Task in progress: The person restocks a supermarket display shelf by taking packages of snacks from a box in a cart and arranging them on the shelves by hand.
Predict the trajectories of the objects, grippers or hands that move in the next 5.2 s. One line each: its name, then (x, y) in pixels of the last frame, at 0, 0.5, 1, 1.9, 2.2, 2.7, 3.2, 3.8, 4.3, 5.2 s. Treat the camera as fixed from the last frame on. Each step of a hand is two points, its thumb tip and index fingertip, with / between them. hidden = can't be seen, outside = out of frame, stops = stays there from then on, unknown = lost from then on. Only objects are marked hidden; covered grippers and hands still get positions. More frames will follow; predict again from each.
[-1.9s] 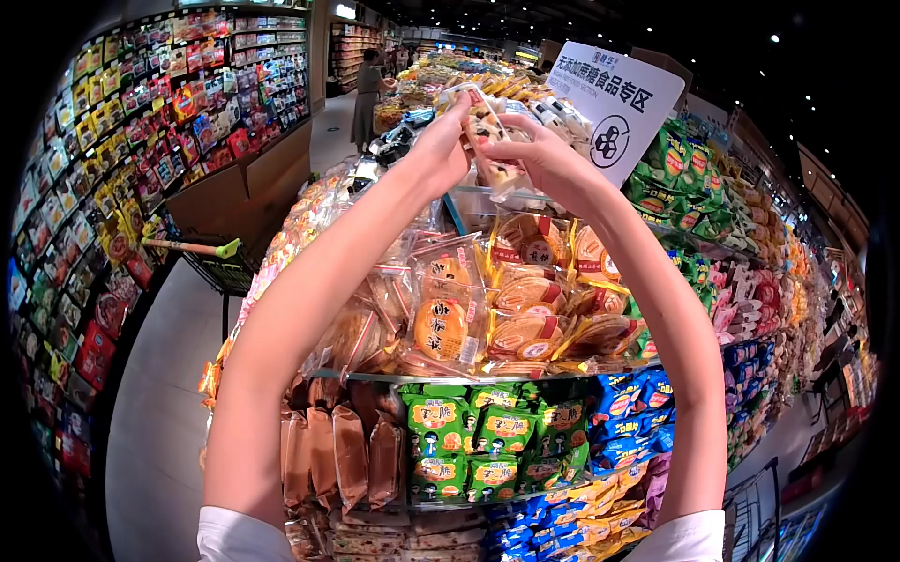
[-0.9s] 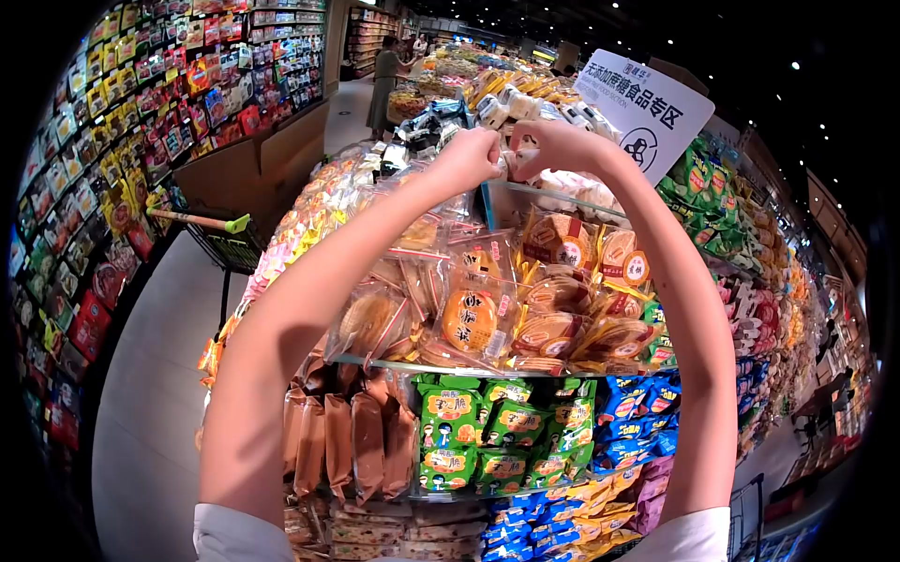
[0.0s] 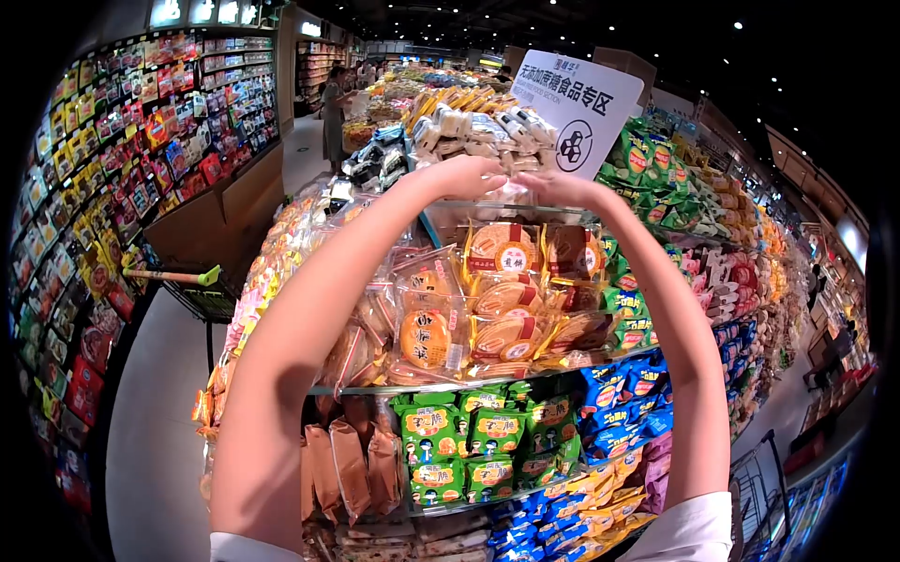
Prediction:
bunch of pink-white nougat snack packs: hidden hidden hidden hidden (639, 555) (647, 558) outside outside (575, 466) (568, 319)
left hand: (507, 184)/(500, 174) (527, 181)/(516, 170) (640, 263)/(633, 251) unknown
right hand: (514, 180)/(514, 178) (539, 184)/(531, 181) (621, 202)/(614, 198) outside outside/(654, 550) outside/(659, 547) outside outside outside/(604, 385) (566, 352)/(562, 275)

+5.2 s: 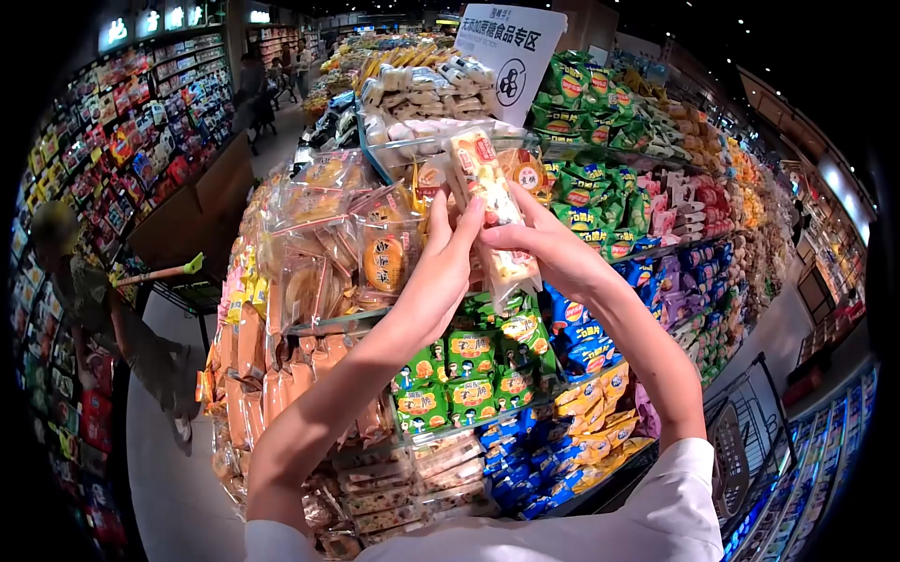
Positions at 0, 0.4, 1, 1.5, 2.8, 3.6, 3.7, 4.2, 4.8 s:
bunch of pink-white nougat snack packs: (494, 214) (499, 79) (485, 112) (504, 117) hidden hidden hidden hidden hidden
single pink-white nougat snack pack: hidden hidden hidden hidden hidden (589, 538) (585, 540) (667, 548) (667, 554)
left hand: (469, 201)/(465, 190) (425, 108)/(402, 95) (463, 106)/(448, 88) (500, 131)/(497, 104) outside outside/(606, 558) (609, 560)/(606, 557) (651, 526)/(638, 521) (635, 529)/(624, 520)
right hand: (486, 234)/(488, 181) (493, 89)/(498, 82) (471, 96)/(480, 87) (520, 118)/(522, 112) (654, 546)/(654, 545) (586, 540)/(596, 527) (584, 542)/(589, 530) (660, 548)/(669, 547) (675, 552)/(666, 553)

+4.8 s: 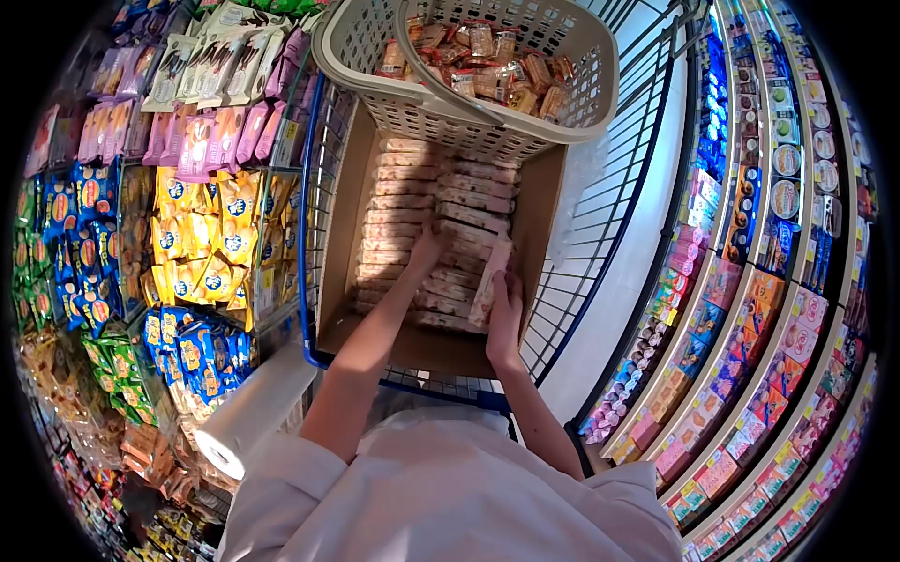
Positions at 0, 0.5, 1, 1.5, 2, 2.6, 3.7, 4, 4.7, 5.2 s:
single pink-white nougat snack pack: (491, 281) (492, 293) (498, 307) (525, 267) (251, 441) (131, 514) hidden hidden hidden hidden
bunch of three pink-white nougat snack packs: (468, 239) (481, 243) (490, 247) (430, 279) (275, 522) (151, 521) (90, 480) (90, 478) (89, 463) (64, 459)
left hand: (451, 229)/(434, 220) (466, 228)/(447, 218) (477, 225)/(465, 214) (400, 238)/(406, 232) (209, 516)/(210, 492) (119, 514)/(121, 506) (75, 478)/(75, 470) (73, 473)/(73, 466) (72, 454)/(73, 445) unknown
right hand: (501, 274)/(498, 270) (503, 287)/(497, 284) (510, 300)/(506, 298) (526, 262)/(517, 253) (240, 429)/(246, 412) (117, 521)/(97, 487) unknown

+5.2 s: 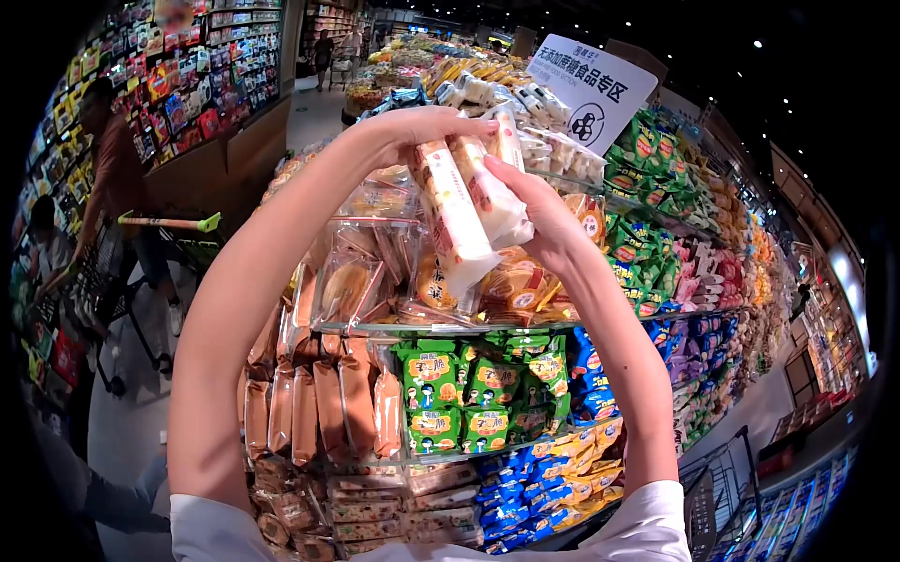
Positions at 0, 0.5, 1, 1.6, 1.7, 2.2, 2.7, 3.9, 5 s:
bunch of three pink-white nougat snack packs: (468, 197) (445, 182) (437, 123) (500, 133) (509, 141) (479, 126) (503, 144) (537, 141) (592, 184)
left hand: (495, 131)/(483, 145) (463, 110)/(459, 103) (439, 64)/(440, 77) (510, 101)/(496, 109) (514, 110)/(504, 117) (487, 92)/(480, 105) (492, 107)/(475, 107) (533, 159)/(506, 122) (712, 434)/(719, 419)
right hand: (494, 156)/(471, 174) (499, 110)/(480, 145) (532, 127)/(531, 120) (548, 128)/(550, 128) (547, 119)/(549, 122) (532, 163)/(531, 130) (516, 183)/(519, 136) (556, 158)/(556, 135) (701, 394)/(707, 374)

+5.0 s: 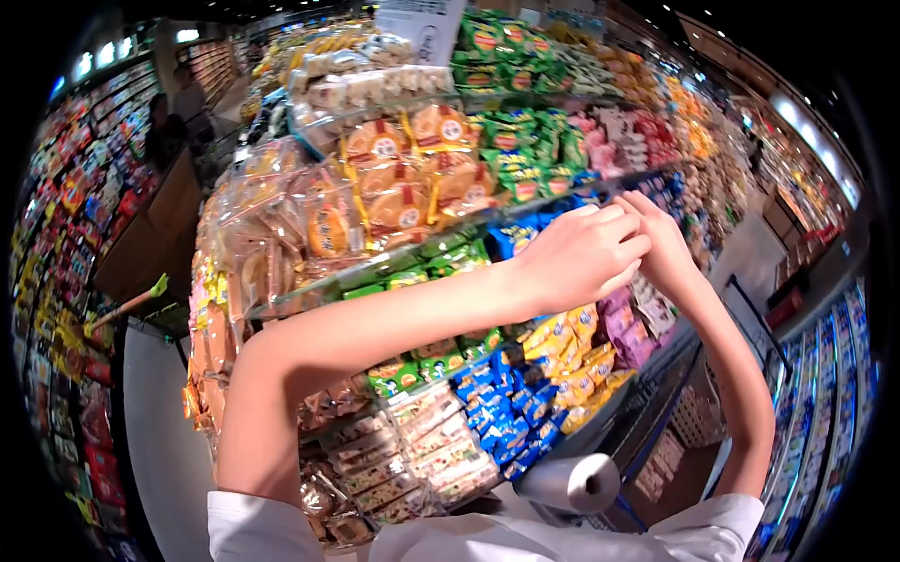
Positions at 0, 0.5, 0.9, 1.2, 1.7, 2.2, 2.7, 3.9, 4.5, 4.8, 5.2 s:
bunch of pink-white nougat snack packs: hidden hidden hidden (670, 459) (666, 460) (703, 458) (735, 459) (246, 252) (245, 257) (246, 235) (292, 152)
pink-white nougat snack pack: hidden hidden hidden hidden hidden hidden hidden (339, 87) (323, 91) (308, 100) (315, 98)
left hand: (634, 269)/(636, 250) (709, 451)/(709, 449) (682, 469)/(680, 469) (671, 462)/(667, 463) (650, 486)/(644, 485) (661, 486)/(657, 485) (665, 534)/(666, 523) (201, 206)/(242, 209) (203, 212)/(246, 218) (197, 194)/(240, 193) (237, 135)/(291, 123)
right hand: (619, 237)/(614, 213) (709, 454)/(707, 457) (646, 487)/(653, 475) (665, 469)/(672, 454) (655, 477)/(664, 449) (707, 456)/(704, 448) (766, 463)/(719, 428) (336, 104)/(347, 69) (311, 101)/(315, 98) (261, 83)/(280, 80) (291, 173)/(293, 138)

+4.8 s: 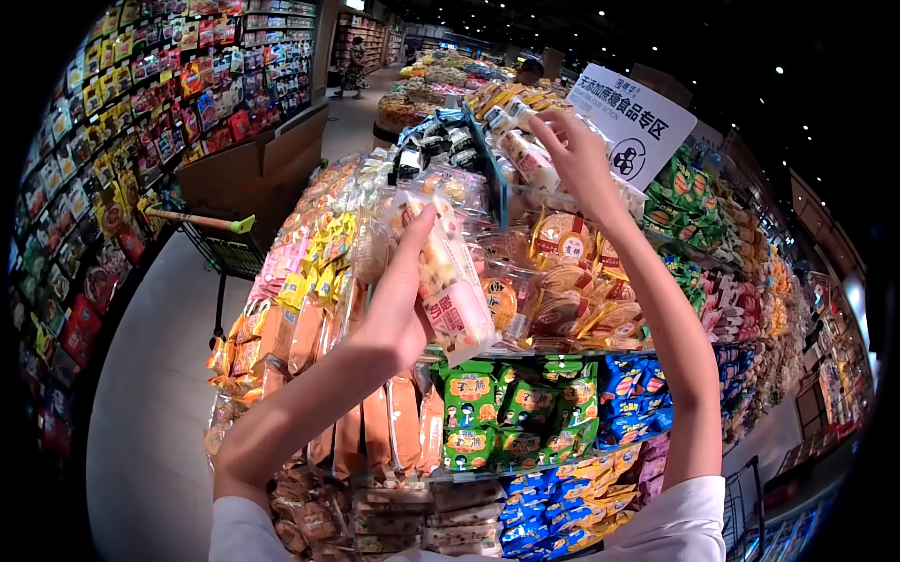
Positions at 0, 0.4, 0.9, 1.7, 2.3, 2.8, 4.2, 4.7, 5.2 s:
bunch of pink-white nougat snack packs: (444, 281) (541, 229) (639, 146) (655, 184) hidden hidden hidden hidden hidden
left hand: (424, 206)/(459, 231) (511, 177)/(545, 193) (605, 219)/(585, 211) (629, 283)/(631, 275) outside outside outside outside outside
right hand: (528, 125)/(534, 130) (562, 268)/(555, 218) (649, 152)/(651, 145) (701, 219)/(700, 211) outside outside outside outside unknown

